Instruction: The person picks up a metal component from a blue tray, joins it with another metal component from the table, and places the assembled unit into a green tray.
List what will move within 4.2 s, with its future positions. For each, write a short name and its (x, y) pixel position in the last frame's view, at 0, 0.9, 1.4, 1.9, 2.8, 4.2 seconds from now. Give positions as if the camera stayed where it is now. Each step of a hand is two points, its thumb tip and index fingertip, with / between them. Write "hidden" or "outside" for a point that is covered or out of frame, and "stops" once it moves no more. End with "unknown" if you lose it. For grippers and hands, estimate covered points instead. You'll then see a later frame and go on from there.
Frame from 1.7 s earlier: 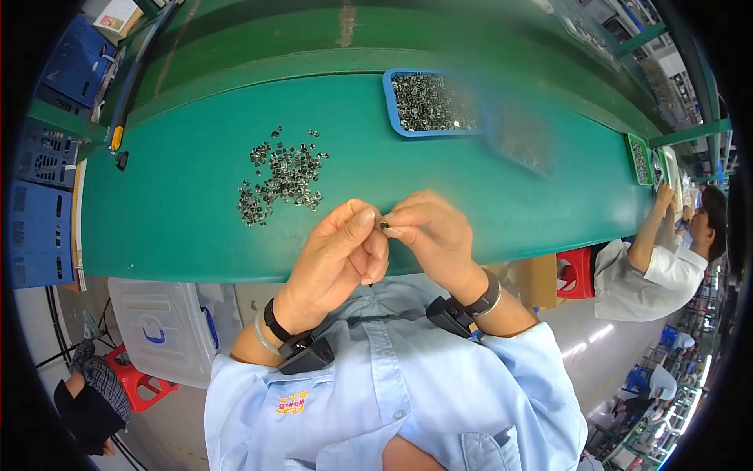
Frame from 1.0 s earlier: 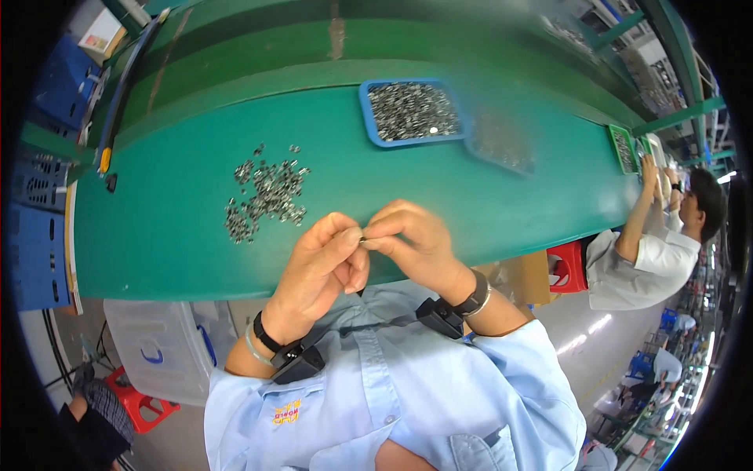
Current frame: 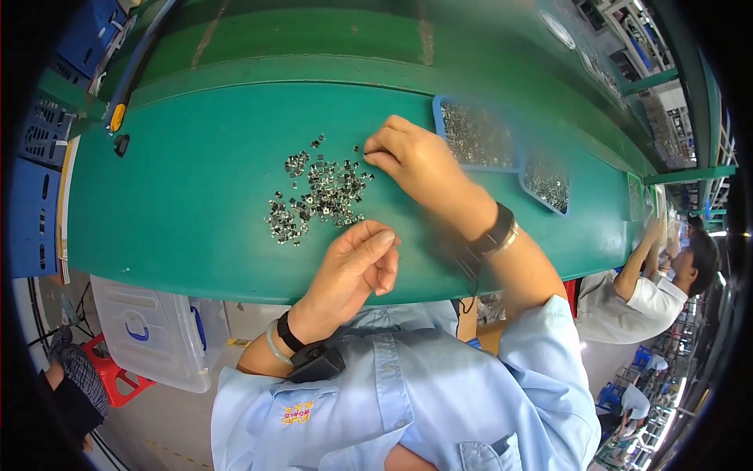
small black and silver metal component: (365, 155) (421, 247) (426, 246) (425, 256) (424, 254) (425, 236)
left hand: (383, 233)/(394, 241) (412, 244)/(414, 251) (411, 242)/(416, 251) (410, 245)/(418, 256) (413, 244)/(415, 255) (417, 236)/(423, 239)
right hand: (373, 159)/(373, 149) (423, 254)/(432, 245) (427, 253)/(435, 243) (427, 261)/(434, 253) (424, 259)/(432, 252) (432, 241)/(440, 235)

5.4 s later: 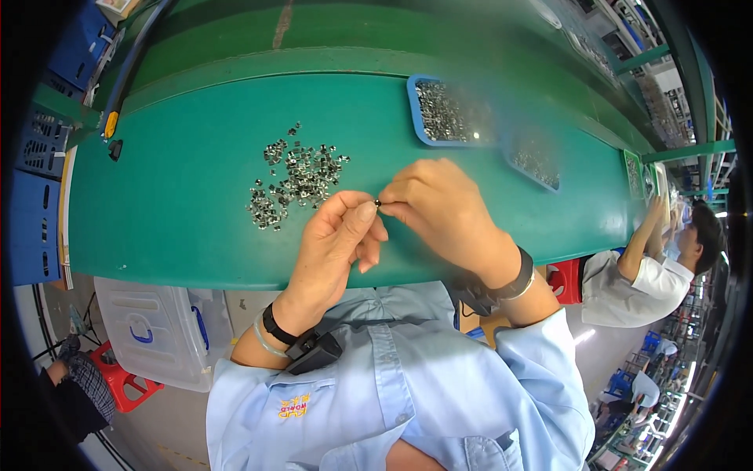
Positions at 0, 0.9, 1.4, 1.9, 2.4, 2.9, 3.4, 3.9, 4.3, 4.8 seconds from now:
small black and silver metal component: (378, 203) (416, 228) (426, 241) (423, 243) (424, 240) (425, 244) hidden hidden hidden hidden
small black and silver metal component: hidden hidden hidden hidden hidden hidden hidden (348, 158) (370, 196) (399, 225)
left hand: (364, 205)/(377, 207) (401, 220)/(402, 228) (405, 226)/(414, 236) (407, 231)/(405, 239) (403, 223)/(409, 242) (407, 226)/(410, 240) (385, 212)/(392, 220) (366, 223)/(375, 226) (356, 206)/(367, 208) (389, 223)/(399, 228)
right hand: (392, 212)/(392, 200) (414, 233)/(420, 225) (418, 247)/(427, 236) (417, 246)/(424, 240) (417, 243)/(425, 234) (419, 245)/(426, 236) (450, 174)/(453, 168) (365, 161)/(361, 149) (380, 200)/(382, 188) (406, 232)/(411, 221)

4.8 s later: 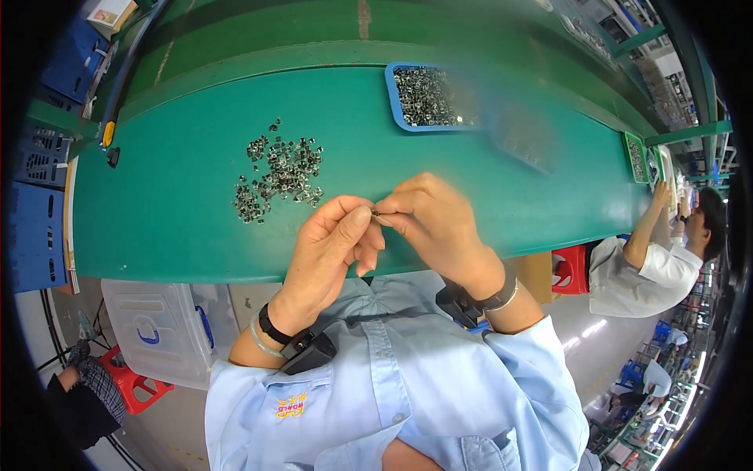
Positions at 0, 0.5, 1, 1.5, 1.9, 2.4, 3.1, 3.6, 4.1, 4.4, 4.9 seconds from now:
small black and silver metal component: (374, 212) (383, 216) (387, 210) (384, 225) (388, 220) (384, 225) (386, 234) (384, 230) (385, 224) (390, 219) (386, 212)
left hand: (362, 210)/(375, 215) (371, 211)/(377, 221) (365, 203)/(378, 213) (366, 211)/(375, 220) (368, 213)/(379, 219) (367, 218)/(378, 221) (372, 220)/(377, 233) (371, 218)/(374, 231) (373, 215)/(377, 226) stops
right hand: (383, 219)/(387, 207) (388, 223)/(392, 211) (391, 217)/(396, 205) (388, 231)/(391, 222) (389, 226)/(392, 217) (385, 235)/(392, 225) (390, 238)/(395, 229) (389, 236)/(393, 227) (389, 229)/(395, 222) (394, 224)/(397, 217) (389, 218)/(391, 212)

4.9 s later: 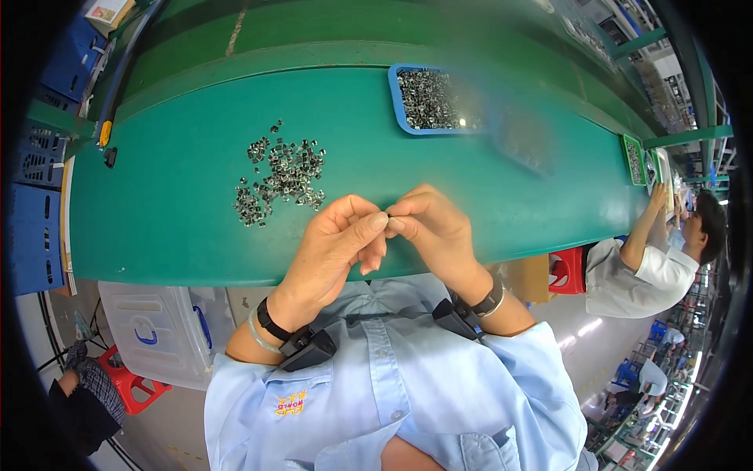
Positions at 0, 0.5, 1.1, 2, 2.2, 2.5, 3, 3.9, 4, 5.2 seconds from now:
small black and silver metal component: hidden hidden (313, 143) (365, 221) (372, 220) (378, 225) (390, 227) (388, 235) (388, 235) hidden
left hand: (376, 213)/(382, 225) (356, 207)/(369, 212) (326, 217)/(339, 217) (352, 210)/(367, 220) (360, 213)/(373, 224) (366, 219)/(374, 228) (378, 220)/(380, 231) (375, 224)/(376, 235) (376, 224)/(376, 235) (348, 220)/(359, 225)
right hand: (390, 222)/(392, 216) (426, 153)/(427, 143) (325, 143)/(321, 135) (376, 228)/(377, 217) (382, 228)/(385, 217) (384, 234)/(388, 224) (392, 234)/(396, 224) (391, 241)/(393, 232) (390, 241)/(392, 232) (402, 121)/(396, 105)

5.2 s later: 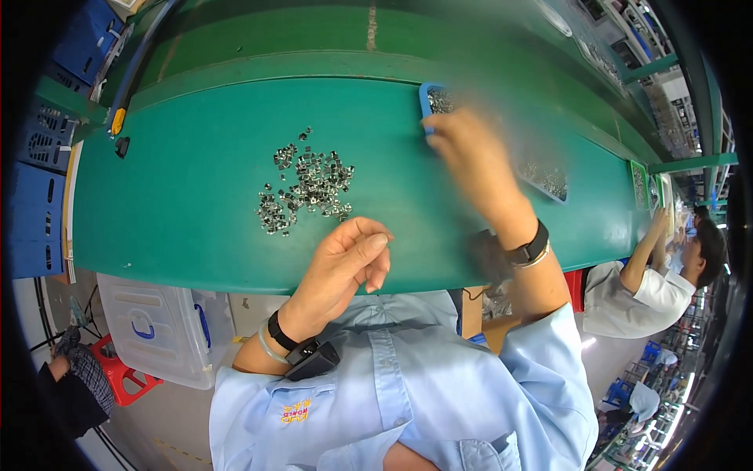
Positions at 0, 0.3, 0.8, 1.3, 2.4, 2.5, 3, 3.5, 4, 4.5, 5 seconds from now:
small black and silver metal component: hidden (355, 169) (390, 228) (411, 241) (421, 252) (420, 252) (420, 246) (422, 247) hidden hidden hidden
small black and silver metal component: hidden hidden hidden hidden hidden hidden hidden hidden hidden (333, 154) (382, 198)
left hand: (378, 236)/(387, 240) (374, 236)/(384, 239) (376, 221)/(389, 224) (402, 233)/(410, 240) (405, 239)/(415, 247) (406, 239)/(412, 248) (407, 239)/(409, 247) (413, 242)/(415, 246) (386, 236)/(394, 235) (377, 241)/(387, 241) (366, 214)/(378, 211)
right hand: (435, 141)/(431, 125) (366, 175)/(358, 162) (398, 232)/(400, 220) (415, 246)/(421, 236) (423, 257)/(428, 248) (422, 256)/(426, 248) (418, 252)/(422, 244) (420, 252)/(426, 246) (497, 134)/(496, 125) (348, 151)/(339, 144) (389, 203)/(388, 190)

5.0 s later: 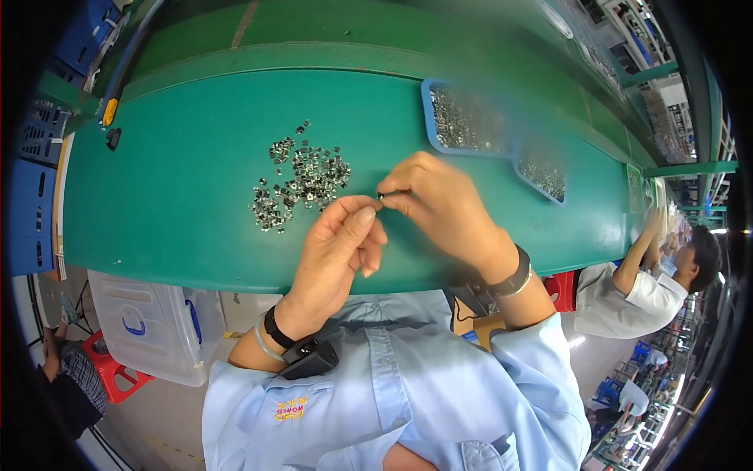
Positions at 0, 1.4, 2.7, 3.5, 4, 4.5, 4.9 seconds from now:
small black and silver metal component: (381, 195) (406, 233) (421, 248) hidden hidden hidden hidden
small black and silver metal component: hidden hidden hidden hidden (316, 123) (393, 221) (415, 231)
left hand: (365, 212)/(377, 209) (395, 228)/(401, 236) (410, 234)/(410, 252) (383, 229)/(394, 231) (382, 232)/(395, 235) (379, 216)/(405, 216) (404, 226)/(420, 226)
right hand: (388, 201)/(388, 187) (412, 240)/(418, 231) (420, 253)/(426, 248) (455, 125)/(451, 113) (326, 127)/(322, 117) (401, 227)/(402, 213) (422, 237)/(426, 226)

